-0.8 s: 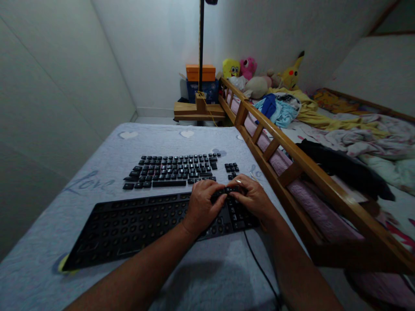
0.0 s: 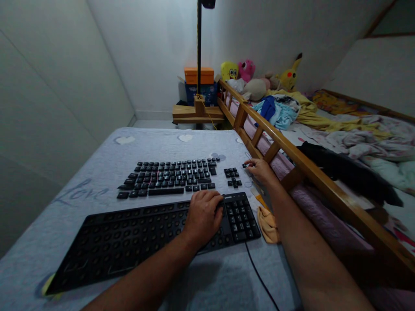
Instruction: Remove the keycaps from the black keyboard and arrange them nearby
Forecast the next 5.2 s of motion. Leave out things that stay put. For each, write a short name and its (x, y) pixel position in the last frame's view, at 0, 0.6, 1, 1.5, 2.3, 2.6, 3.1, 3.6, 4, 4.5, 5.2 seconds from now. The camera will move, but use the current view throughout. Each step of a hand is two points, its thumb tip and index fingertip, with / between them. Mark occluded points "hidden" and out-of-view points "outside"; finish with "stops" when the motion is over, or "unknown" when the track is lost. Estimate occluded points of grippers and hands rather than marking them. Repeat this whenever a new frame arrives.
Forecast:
thin dark-handled prying tool: (244, 171) (246, 162) (244, 160) (243, 160) (244, 160) (241, 161) (253, 175) (254, 184) (264, 190) (261, 193) (247, 205)
right hand: (247, 168)/(243, 165) (245, 169)/(242, 166) (245, 170)/(241, 165) (244, 169)/(240, 165) (244, 168)/(240, 165) (243, 169)/(239, 167) (252, 179)/(252, 180) (255, 189)/(254, 191) (264, 198)/(264, 201) (263, 177)/(251, 189) (240, 209)/(240, 210)

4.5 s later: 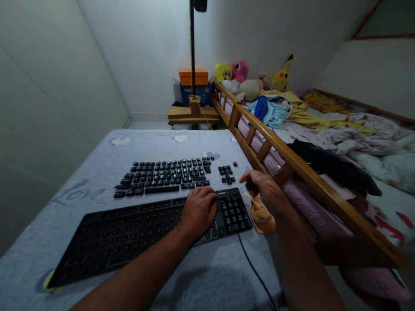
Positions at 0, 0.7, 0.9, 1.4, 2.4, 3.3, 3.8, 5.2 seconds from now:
black keycap: hidden hidden hidden hidden (228, 196) (227, 196) (225, 195) (241, 163)
thin dark-handled prying tool: (251, 187) (239, 199) (239, 198) (240, 196) (240, 192) (238, 188) (239, 190) hidden
left hand: (215, 202)/(219, 198) (215, 202)/(219, 198) (215, 203)/(219, 198) (215, 203)/(219, 199) (216, 202)/(219, 198) (223, 208)/(222, 197) (220, 204)/(221, 200) (217, 202)/(222, 196)
right hand: (253, 172)/(242, 184) (233, 203)/(232, 204) (235, 203)/(234, 205) (237, 200)/(236, 202) (232, 196)/(231, 196) (228, 193)/(229, 194) (228, 191)/(227, 194) (243, 164)/(240, 163)

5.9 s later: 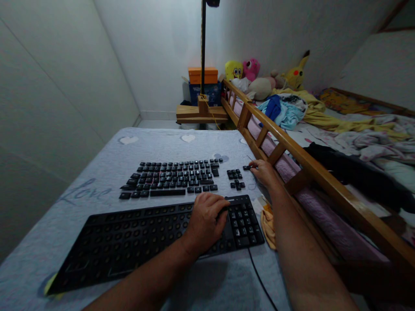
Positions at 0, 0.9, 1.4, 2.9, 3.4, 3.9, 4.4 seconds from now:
thin dark-handled prying tool: hidden (273, 165) (265, 197) (260, 204) stops
right hand: (251, 169)/(248, 167) (278, 149)/(264, 161) (254, 198)/(256, 200) (253, 206)/(254, 212) (250, 207)/(249, 207) stops

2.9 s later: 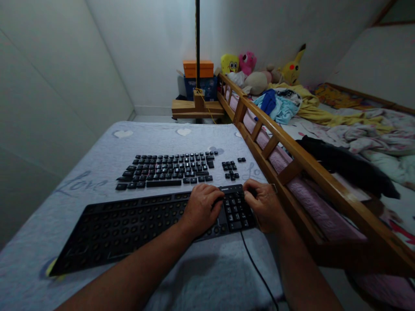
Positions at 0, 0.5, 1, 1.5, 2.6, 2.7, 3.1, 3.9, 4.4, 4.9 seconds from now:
black keycap: hidden hidden hidden (237, 192) (235, 192) (232, 194) (227, 192) (225, 191) (251, 157) (247, 159)
thin dark-handled prying tool: (252, 192) (251, 192) (250, 191) (251, 191) (248, 183) (243, 186) (239, 190) (235, 191) hidden hidden
left hand: (221, 200)/(225, 198) (221, 201)/(225, 199) (221, 201)/(225, 199) (221, 201)/(225, 200) (225, 203)/(226, 194) (226, 204)/(225, 192) (223, 199)/(223, 196) (222, 196)/(222, 189) (219, 197)/(223, 188) (219, 198)/(224, 192)
right hand: (246, 194)/(246, 199) (243, 194)/(242, 195) (242, 193)/(240, 195) (243, 195)/(241, 195) (238, 189)/(239, 187) (233, 192)/(234, 191) (230, 193)/(230, 194) (228, 194)/(222, 191) (253, 160)/(250, 158) (250, 161)/(247, 158)

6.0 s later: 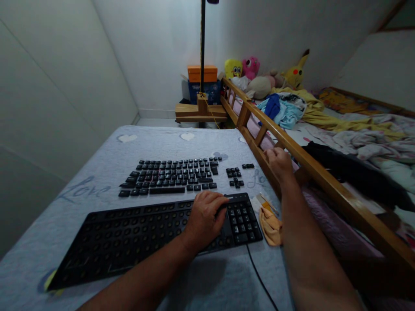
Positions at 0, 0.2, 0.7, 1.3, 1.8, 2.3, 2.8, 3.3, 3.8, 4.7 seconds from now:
thin dark-handled prying tool: (270, 153) (284, 153) (270, 196) (265, 204) (267, 204) (268, 203) (267, 203) (266, 201) (263, 200) (260, 190)
right hand: (267, 151)/(261, 155) (289, 141)/(274, 147) (259, 197)/(260, 199) (255, 201)/(249, 202) (258, 200)/(251, 201) (258, 200)/(252, 202) (257, 199)/(251, 201) (256, 196)/(254, 205) (253, 205)/(251, 202) (251, 197)/(251, 196)

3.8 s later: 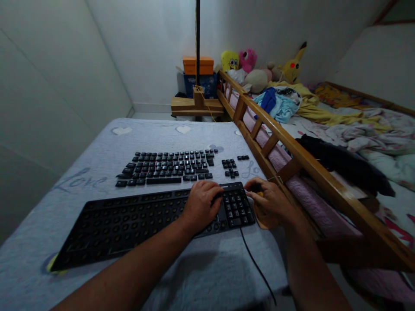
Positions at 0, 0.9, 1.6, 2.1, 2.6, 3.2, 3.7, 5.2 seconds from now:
black keycap: (243, 192) (243, 190) (227, 190) (227, 187) (224, 189) (251, 158) stops
thin dark-handled prying tool: (256, 187) (254, 178) (237, 186) (242, 183) (235, 190) hidden hidden hidden
right hand: (247, 192)/(245, 190) (245, 185)/(245, 184) (228, 191)/(227, 190) (237, 184)/(234, 191) (228, 193)/(222, 189) (252, 162)/(251, 158) (253, 158)/(251, 155) (252, 158)/(250, 156)

